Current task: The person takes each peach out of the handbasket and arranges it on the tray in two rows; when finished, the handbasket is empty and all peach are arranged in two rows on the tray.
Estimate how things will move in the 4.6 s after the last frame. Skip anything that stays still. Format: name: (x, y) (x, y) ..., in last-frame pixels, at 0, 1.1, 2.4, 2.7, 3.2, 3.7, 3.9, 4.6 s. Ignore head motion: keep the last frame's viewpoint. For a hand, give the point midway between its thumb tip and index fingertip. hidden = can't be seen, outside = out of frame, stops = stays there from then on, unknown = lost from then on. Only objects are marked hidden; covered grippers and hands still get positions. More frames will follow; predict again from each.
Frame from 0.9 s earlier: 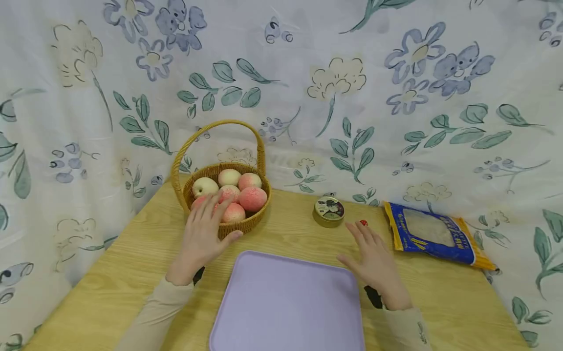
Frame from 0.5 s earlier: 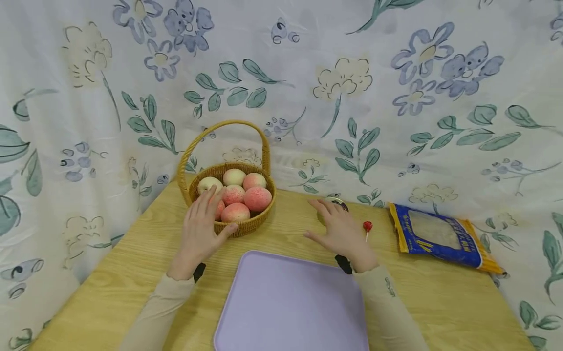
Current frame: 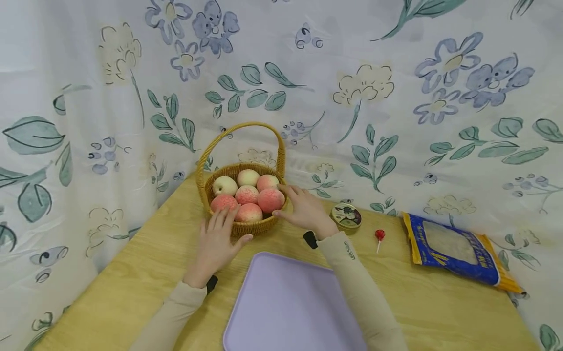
pink peach: (271, 200) (266, 201) (273, 205) (280, 224) (266, 258) (260, 261) stops
right hand: (269, 199) (256, 201) (263, 205) (268, 225) (254, 255) (247, 263) (248, 260) (263, 217)

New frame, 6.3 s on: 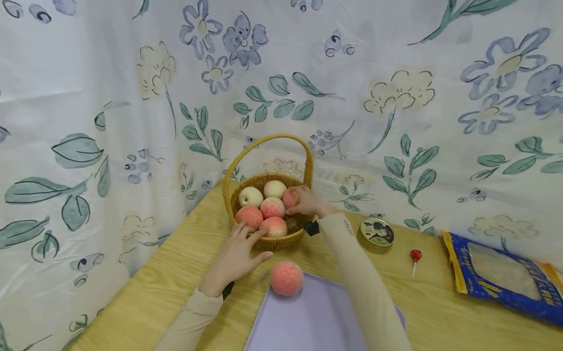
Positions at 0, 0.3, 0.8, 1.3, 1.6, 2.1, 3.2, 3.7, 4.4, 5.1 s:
pink and cream peach: (292, 198) (292, 199) (291, 204) (296, 206) (296, 207) (296, 211) (310, 219) (327, 249) (318, 289) (317, 290)
right hand: (283, 197) (281, 194) (282, 198) (285, 199) (285, 207) (286, 212) (298, 213) (317, 245) (311, 288) (316, 253)

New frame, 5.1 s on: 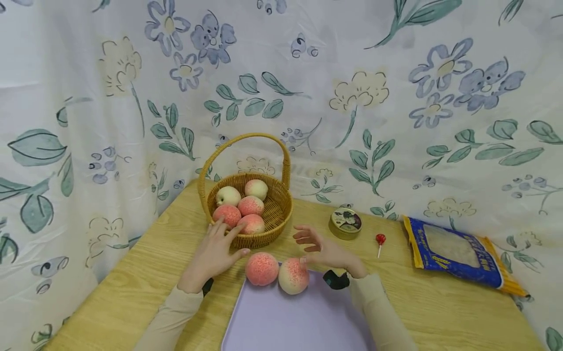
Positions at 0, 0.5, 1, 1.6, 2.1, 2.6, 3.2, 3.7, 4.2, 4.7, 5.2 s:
pink peach: (251, 207) (251, 207) (251, 207) (251, 207) (249, 206) (249, 206) (255, 198) (283, 201) (307, 219) (327, 254) (330, 264)
left hand: (240, 237) (228, 236) (229, 239) (235, 243) stops
right hand: (291, 242) (276, 222) (259, 200) (244, 195) (239, 200) (237, 206) (245, 192) (278, 194) (300, 211) (321, 248) (323, 257)

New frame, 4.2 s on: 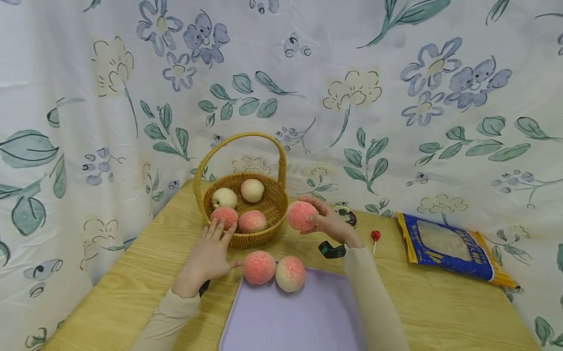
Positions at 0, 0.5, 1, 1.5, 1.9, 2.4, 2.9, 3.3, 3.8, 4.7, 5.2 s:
pink peach: (303, 216) (323, 251) (326, 261) (320, 278) stops
pink and cream peach: (252, 221) (252, 221) (252, 221) (252, 221) (252, 221) (252, 221) (252, 221) (252, 221) (249, 222) (257, 211) (317, 212)
right hand: (296, 209) (317, 245) (319, 254) (316, 270) (319, 257) (289, 218) (252, 203) (241, 213) (238, 221) (255, 201) (312, 202)

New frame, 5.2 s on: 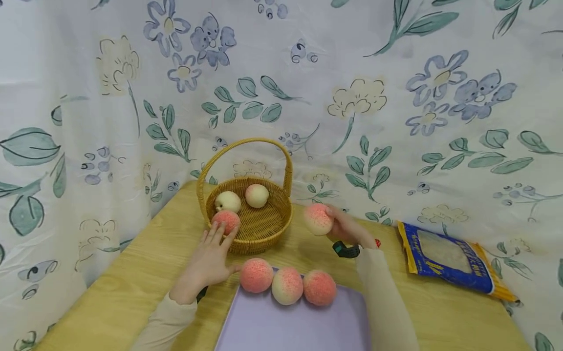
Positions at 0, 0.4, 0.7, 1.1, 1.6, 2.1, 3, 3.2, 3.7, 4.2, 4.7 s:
pink and cream peach: (318, 219) (353, 258) (357, 276) (359, 294) (356, 297) stops
right hand: (313, 208) (345, 245) (350, 263) (348, 280) (346, 281) (350, 266) (287, 219) (267, 212) (239, 202) (230, 203) (215, 212)

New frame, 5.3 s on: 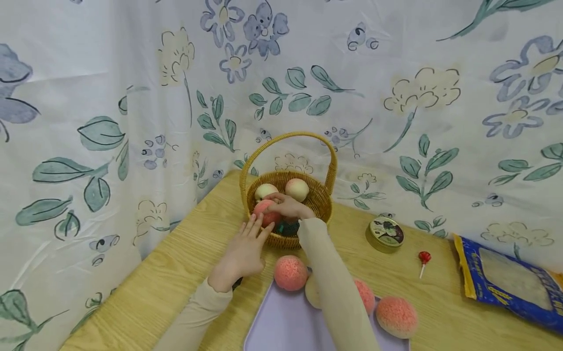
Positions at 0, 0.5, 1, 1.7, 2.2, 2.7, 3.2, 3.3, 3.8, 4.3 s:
pink peach: (267, 213) (284, 208) (292, 220) (292, 279) (281, 314) (276, 320) (276, 308) (276, 308) (279, 304) (279, 304)
right hand: (259, 204) (275, 197) (284, 209) (283, 273) (270, 316) (272, 314) (263, 313) (265, 313) (280, 270) (277, 202)

